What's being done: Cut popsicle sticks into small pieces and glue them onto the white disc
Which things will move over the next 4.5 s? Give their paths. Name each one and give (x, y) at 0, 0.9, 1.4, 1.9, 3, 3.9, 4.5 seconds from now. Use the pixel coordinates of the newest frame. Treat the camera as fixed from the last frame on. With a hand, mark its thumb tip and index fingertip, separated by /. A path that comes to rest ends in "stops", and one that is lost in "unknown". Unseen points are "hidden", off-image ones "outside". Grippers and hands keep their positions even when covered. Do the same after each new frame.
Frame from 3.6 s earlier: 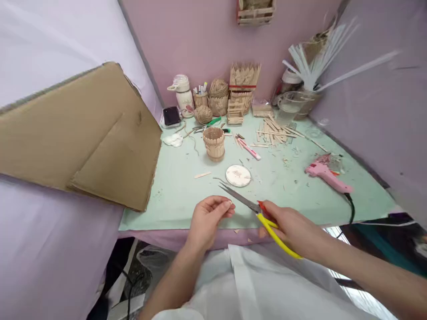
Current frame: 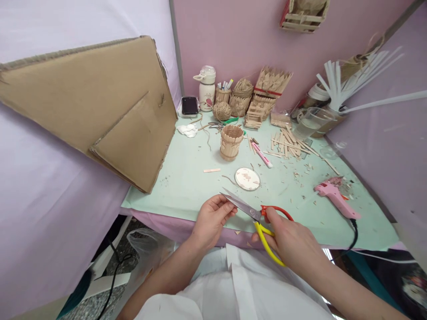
scissors with red and yellow handles: (256, 215) (260, 207) (253, 215) (253, 216) (256, 215) (262, 213) (257, 216)
left hand: (235, 203)/(234, 202) (236, 201)/(234, 198) (232, 200)/(225, 190) (233, 200)/(225, 189) (234, 203)/(227, 194) (234, 202)/(229, 192) (233, 202)/(231, 199)
right hand: (260, 229)/(267, 226) (255, 222)/(267, 222) (252, 235)/(259, 221) (251, 235)/(262, 226) (257, 234)/(264, 225) (265, 228)/(270, 227) (258, 232)/(266, 225)

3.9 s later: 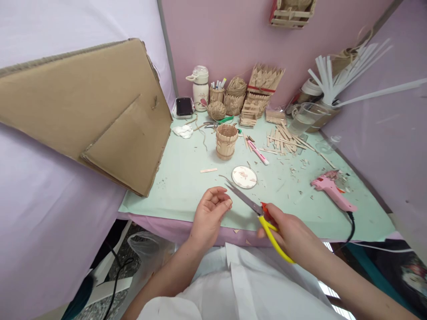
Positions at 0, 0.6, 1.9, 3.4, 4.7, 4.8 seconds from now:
left hand: (230, 201)/(226, 192) (230, 201)/(228, 198) (229, 199)/(229, 196) (232, 202)/(230, 201) stops
right hand: (263, 225)/(268, 224) (256, 230)/(264, 222) (262, 224)/(268, 223) (258, 226)/(265, 220) stops

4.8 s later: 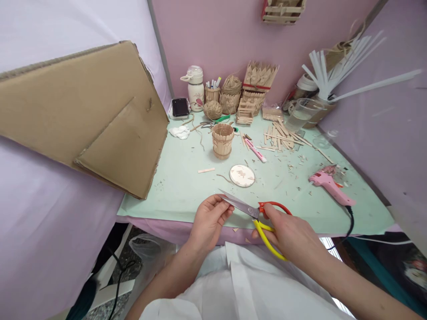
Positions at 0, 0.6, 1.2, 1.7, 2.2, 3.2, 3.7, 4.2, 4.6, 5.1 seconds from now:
scissors with red and yellow handles: (254, 213) (259, 209) (252, 212) (253, 212) (254, 213) (263, 204) (265, 187) (260, 183) (254, 192) (250, 211)
small popsicle stick piece: (229, 203) (229, 198) hidden hidden hidden (229, 200) (237, 204) (242, 205) (242, 209) hidden
left hand: (228, 200)/(228, 200) (227, 198)/(227, 196) (228, 200)/(226, 198) (228, 200)/(227, 199) (229, 201)/(228, 200) (228, 200)/(227, 200) (237, 205)/(236, 202) (240, 207)/(239, 203) (240, 210)/(242, 212) (226, 205)/(226, 201)
right hand: (257, 225)/(263, 219) (261, 224)/(267, 223) (256, 225)/(264, 219) (255, 226)/(264, 218) (258, 225)/(266, 218) (264, 217)/(272, 218) (247, 205)/(255, 204) (245, 203)/(252, 200) (245, 207)/(256, 206) (249, 227)/(261, 218)

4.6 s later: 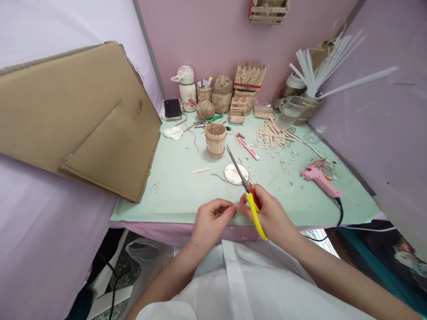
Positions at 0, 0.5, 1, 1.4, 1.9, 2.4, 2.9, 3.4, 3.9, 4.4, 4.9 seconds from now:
scissors with red and yellow handles: (248, 189) (244, 208) (245, 209) (247, 211) (248, 211) (247, 211) (248, 212) stops
small popsicle stick piece: (236, 207) hidden hidden hidden hidden hidden hidden (227, 205) hidden hidden hidden
left hand: (234, 208)/(236, 210) (221, 204)/(221, 200) (222, 204)/(221, 201) (223, 205)/(223, 203) (224, 205)/(224, 203) (225, 205)/(223, 203) (226, 206)/(223, 203) (228, 206)/(229, 206) (225, 202)/(225, 201) stops
right hand: (239, 205)/(250, 203) (244, 225)/(255, 214) (244, 227)/(255, 218) (248, 226)/(258, 218) (250, 226)/(259, 217) (250, 229)/(259, 218) (249, 230)/(259, 218) (257, 225)/(262, 220) (254, 226)/(261, 216) (252, 226)/(259, 217) (252, 227)/(261, 220)

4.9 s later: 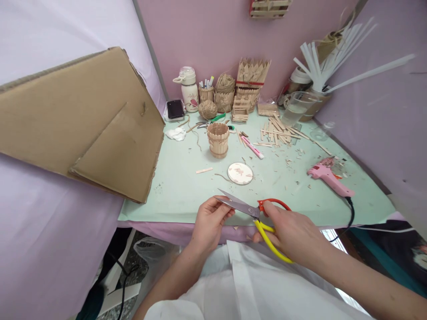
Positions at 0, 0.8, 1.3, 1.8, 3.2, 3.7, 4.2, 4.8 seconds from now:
scissors with red and yellow handles: (255, 212) (257, 211) (256, 214) (256, 215) (191, 182) stops
small popsicle stick piece: hidden (229, 204) hidden hidden (203, 190) (237, 180) stops
left hand: (229, 203)/(228, 201) (230, 203)/(230, 203) (228, 209)/(229, 206) (228, 211)/(231, 207) (201, 190)/(201, 194) (238, 178)/(238, 179) (236, 177)/(239, 180) (240, 180)/(239, 181)
right hand: (257, 227)/(266, 220) (260, 226)/(265, 220) (259, 230)/(267, 222) (261, 228)/(268, 223) (207, 188)/(200, 183) (239, 182)/(235, 177) (242, 179)/(238, 178) (243, 180)/(238, 182)

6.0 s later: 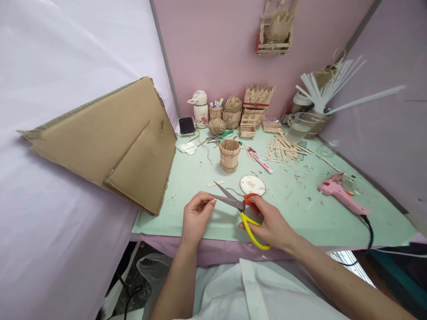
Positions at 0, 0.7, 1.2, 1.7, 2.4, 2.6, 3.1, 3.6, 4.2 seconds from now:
scissors with red and yellow handles: (241, 206) (238, 212) (237, 213) (239, 210) (208, 194) stops
small popsicle stick piece: (215, 200) hidden hidden (222, 209) (216, 201) (233, 196) hidden hidden hidden
left hand: (215, 201)/(216, 202) (214, 210)/(218, 207) (214, 211)/(218, 207) (220, 206)/(220, 207) (215, 200)/(215, 203) (231, 195)/(233, 198) (254, 175)/(258, 177) (252, 178)/(253, 182) (248, 176)/(253, 177)
right hand: (240, 223)/(244, 206) (241, 227)/(243, 211) (241, 225)/(243, 210) (243, 221)/(245, 211) (225, 203)/(217, 194) (237, 201)/(229, 192) (282, 179)/(275, 178) (264, 179)/(258, 181) (260, 180)/(256, 183)

